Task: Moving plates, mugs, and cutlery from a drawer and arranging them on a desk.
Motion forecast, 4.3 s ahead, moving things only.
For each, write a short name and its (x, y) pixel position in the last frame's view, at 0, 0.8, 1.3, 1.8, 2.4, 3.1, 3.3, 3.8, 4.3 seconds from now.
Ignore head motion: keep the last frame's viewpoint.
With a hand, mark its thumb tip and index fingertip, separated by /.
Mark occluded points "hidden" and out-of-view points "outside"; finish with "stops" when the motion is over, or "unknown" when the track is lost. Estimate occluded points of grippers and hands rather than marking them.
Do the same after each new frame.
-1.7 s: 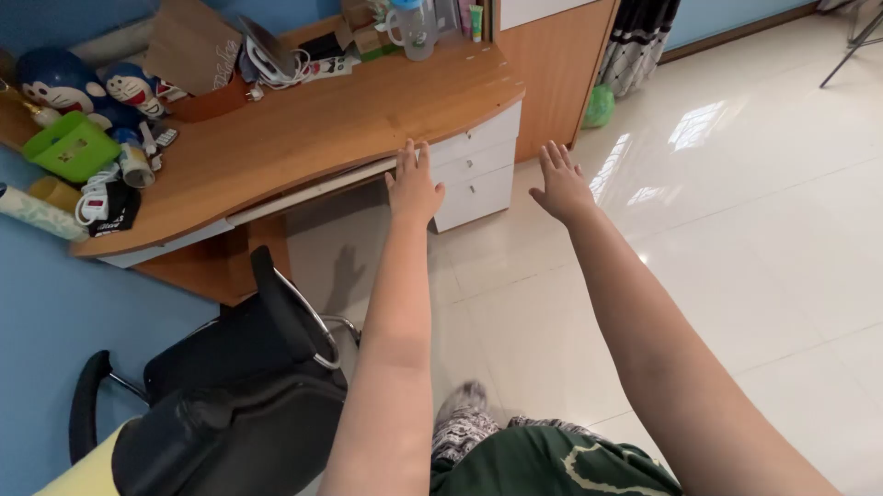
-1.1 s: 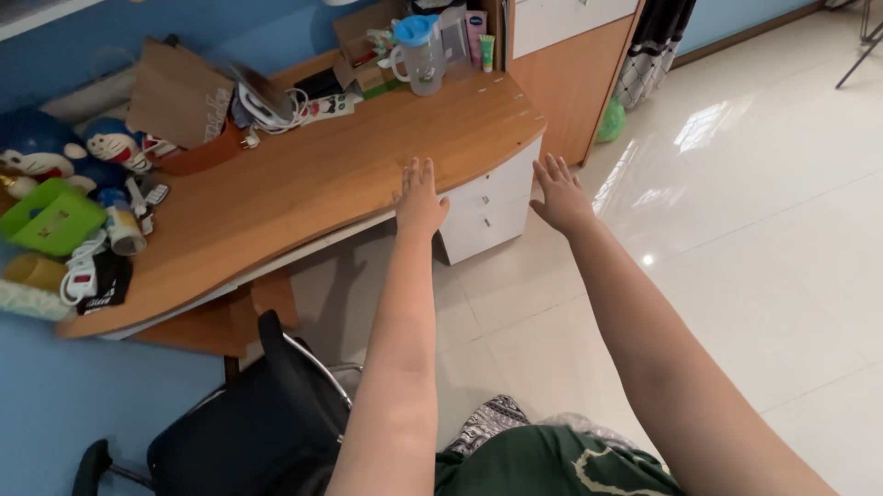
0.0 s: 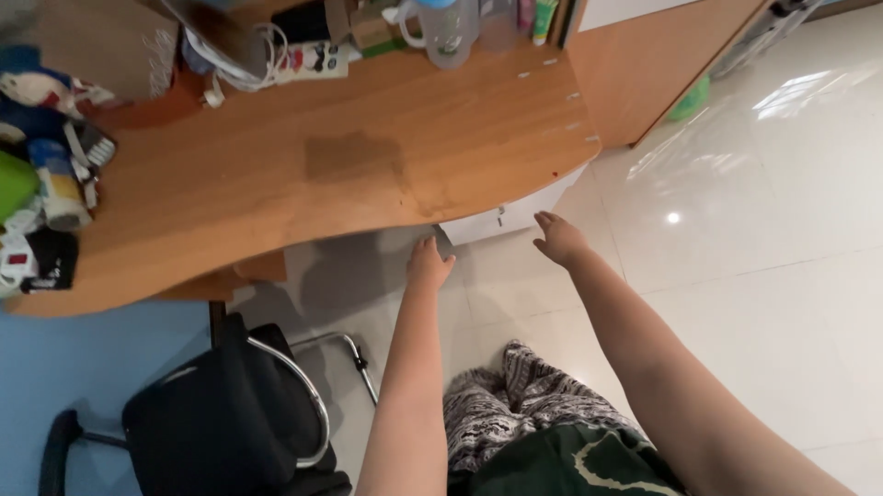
white desk drawer: (505, 211) (508, 202) (510, 251) (507, 270) (508, 289) (524, 321) (528, 332) (522, 325) (523, 335)
left hand: (453, 258)/(430, 235) (448, 249)/(413, 229) (453, 286)/(449, 281) (445, 319)/(451, 319) (441, 352)/(451, 354) (456, 401)/(463, 399) (459, 413)/(467, 416) (461, 425)/(465, 425) (464, 432)/(471, 430)
right hand: (536, 242)/(537, 213) (511, 240)/(507, 207) (523, 299)/(516, 288) (595, 283)/(601, 279) (589, 339)/(605, 321) (613, 394)/(628, 376) (617, 407)/(632, 389) (619, 417)/(631, 397) (622, 417)/(635, 398)

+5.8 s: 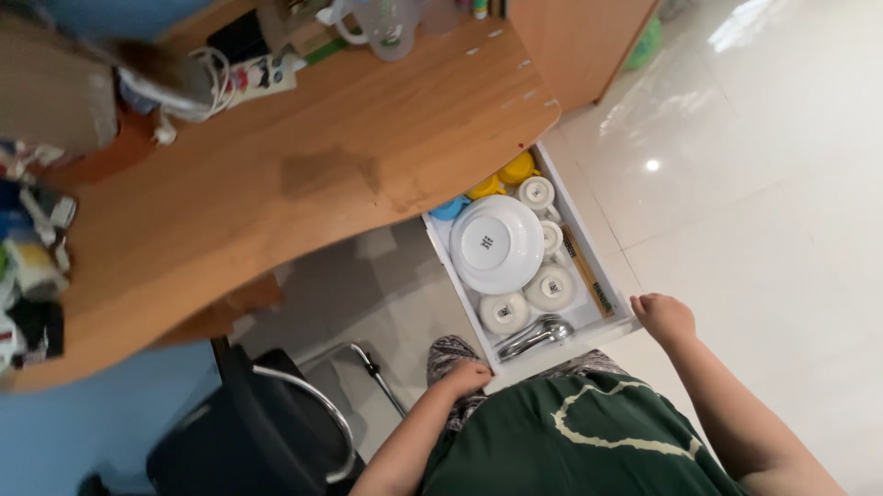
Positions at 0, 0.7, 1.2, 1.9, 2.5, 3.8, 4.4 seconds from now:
left hand: (493, 378)/(491, 377) (383, 334)/(385, 331) (400, 310)/(403, 308) (442, 227)/(449, 219) (467, 245)/(477, 211) (490, 224)/(488, 198) (491, 225)/(490, 200)
right hand: (631, 298)/(636, 309) (542, 338)/(551, 334) (538, 333)/(544, 334) (528, 315)/(531, 317) (511, 310)/(515, 311) (503, 297)/(512, 292) (499, 293)/(501, 291)

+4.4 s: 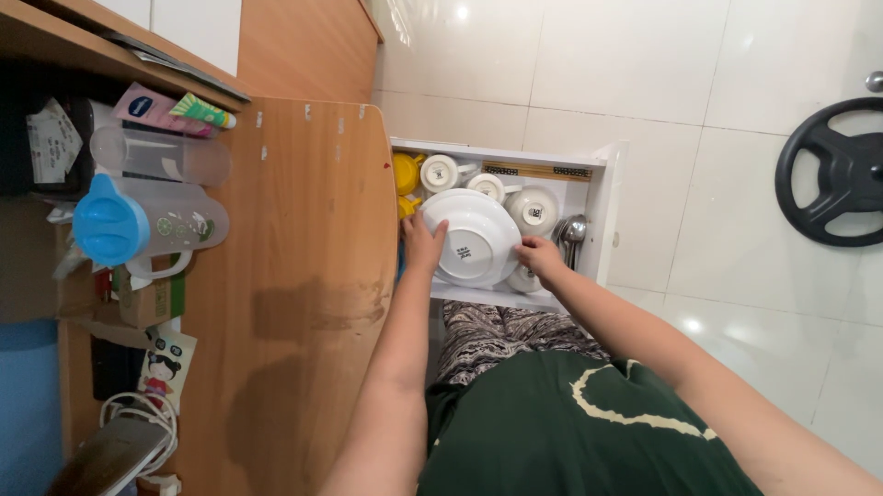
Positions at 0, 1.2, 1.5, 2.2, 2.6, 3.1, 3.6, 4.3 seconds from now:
white plate with red flowers: (468, 240) (413, 236) (304, 228) (292, 196) (294, 194) (300, 197) (290, 199) (290, 199)
white plate with red flowers: hidden (446, 243) (446, 243) (446, 243) (446, 243) (446, 243) (446, 243) (461, 229)
left hand: (447, 223)/(421, 208) (323, 235)/(354, 250) (227, 272)/(236, 234) (222, 230)/(248, 199) (228, 229)/(255, 200) (229, 228)/(260, 202) (414, 251)/(397, 235) (411, 235)/(421, 239)
right hand: (514, 247)/(512, 241) (504, 206)/(495, 202) (383, 211)/(380, 142) (334, 158)/(320, 130) (324, 153)/(314, 131) (332, 155)/(327, 134) (489, 179)/(484, 182) (509, 215)/(502, 213)

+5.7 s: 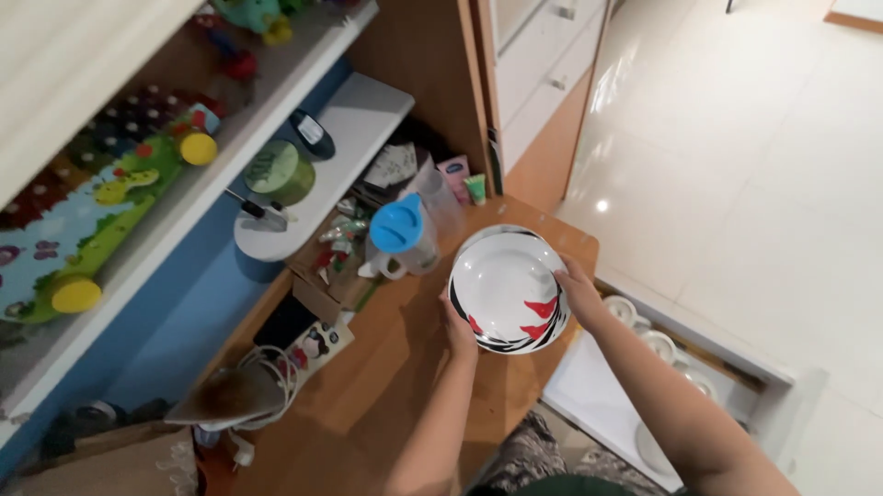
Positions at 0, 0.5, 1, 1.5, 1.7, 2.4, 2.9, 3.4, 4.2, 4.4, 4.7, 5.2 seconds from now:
white plate with red flowers: (508, 292) (496, 277) (498, 272) (501, 271) (502, 271) (493, 269) stops
small blue-patterned bowl: (654, 446) (654, 446) (654, 446) (654, 446) (654, 446) (654, 446) (654, 446) (645, 436) (636, 432) (632, 432) (637, 434) (673, 417)
left hand: (442, 293)/(455, 275) (441, 284)/(448, 268) (445, 282)/(447, 266) (456, 279)/(446, 269) (455, 277)/(445, 266) (473, 278)/(441, 257) (629, 399)/(623, 382) (628, 398)/(624, 411) (618, 392)/(604, 407) (618, 391)/(602, 406) (624, 396)/(615, 411) (665, 403)/(663, 401)
right hand: (556, 271)/(553, 255) (542, 253)/(540, 241) (539, 250)/(537, 238) (541, 257)/(542, 236) (542, 258)/(542, 235) (608, 287)/(607, 271) (693, 433)/(689, 422) (657, 442)/(660, 438) (660, 430)/(657, 427) (658, 431)/(655, 428) (660, 431)/(660, 430) (686, 398)/(661, 397)

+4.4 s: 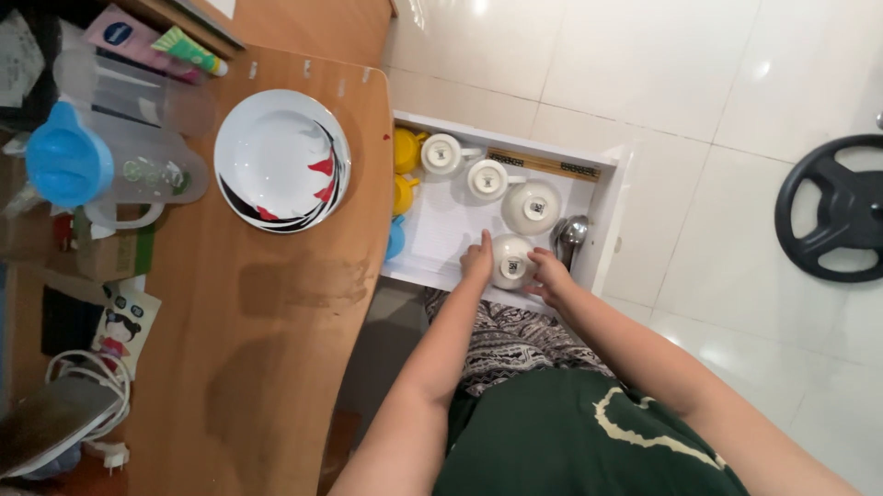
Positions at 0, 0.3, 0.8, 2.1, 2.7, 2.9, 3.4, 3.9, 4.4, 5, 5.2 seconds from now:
small blue-patterned bowl: (510, 262) (515, 262) (521, 245) (220, 267) (222, 258) (209, 257) stops
small blue-patterned bowl: (530, 207) (530, 207) (530, 207) (530, 207) (530, 207) (530, 207) (530, 207) (509, 212) (501, 222) (498, 240) (491, 249)
left hand: (488, 229)/(484, 247) (494, 232)/(496, 247) (503, 239)/(506, 235) (170, 287)/(198, 250) (174, 290)/(199, 256) (131, 310)/(149, 277) (447, 242)/(458, 237) (467, 212)/(476, 217) (468, 205)/(490, 204) (457, 225)/(497, 226) (466, 235)/(492, 228)
right hand: (531, 252)/(532, 247) (531, 252)/(536, 248) (534, 217)/(515, 225) (215, 277)/(218, 246) (243, 274)/(242, 248) (279, 274)/(275, 257) (539, 223)/(534, 223) (529, 197)/(536, 186) (511, 215)/(522, 202) (518, 248)/(516, 226) (513, 256)/(525, 219)

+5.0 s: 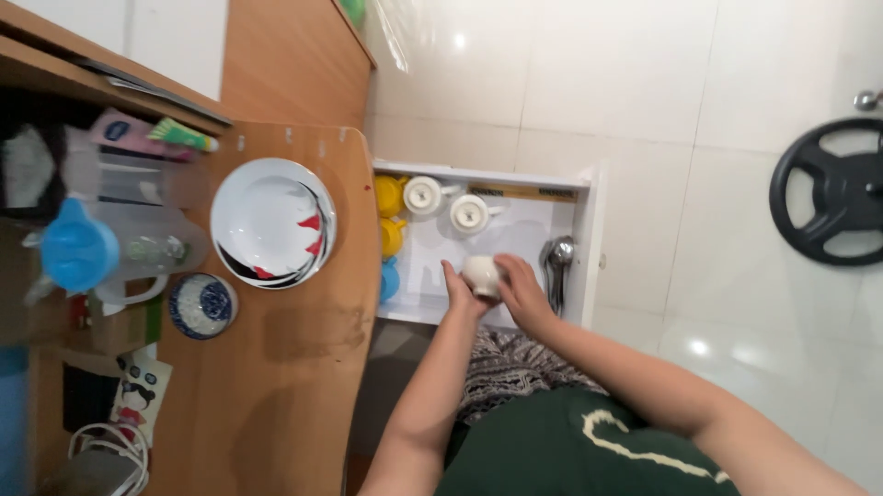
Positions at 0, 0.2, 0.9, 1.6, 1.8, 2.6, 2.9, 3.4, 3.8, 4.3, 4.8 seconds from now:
small blue-patterned bowl: (481, 276) (473, 288) (261, 382) (233, 377) (231, 376) (225, 368) (239, 347) (239, 347) (239, 347) (239, 347) hidden
white ceramic mug: (469, 214) (469, 214) (469, 214) (469, 214) (469, 214) (469, 214) (469, 214) (462, 227) (450, 240) (421, 248) (276, 332)
left hand: (441, 262)/(481, 258) (449, 273)/(474, 264) (235, 388)/(249, 358) (218, 382)/(240, 349) (218, 380)/(239, 346) (213, 391)/(219, 366) (328, 392)/(316, 361) (418, 327)/(420, 312) (429, 309)/(426, 298) (401, 292)/(413, 295) (271, 388)/(286, 387)
right hand: (501, 283)/(497, 261) (494, 294)/(503, 256) (285, 360)/(280, 331) (259, 333)/(246, 328) (262, 328)/(248, 326) (269, 332)/(265, 315) (379, 301)/(375, 300) (449, 253)/(446, 209) (449, 267)/(443, 225) (429, 260)/(398, 244) (334, 322)/(302, 310)

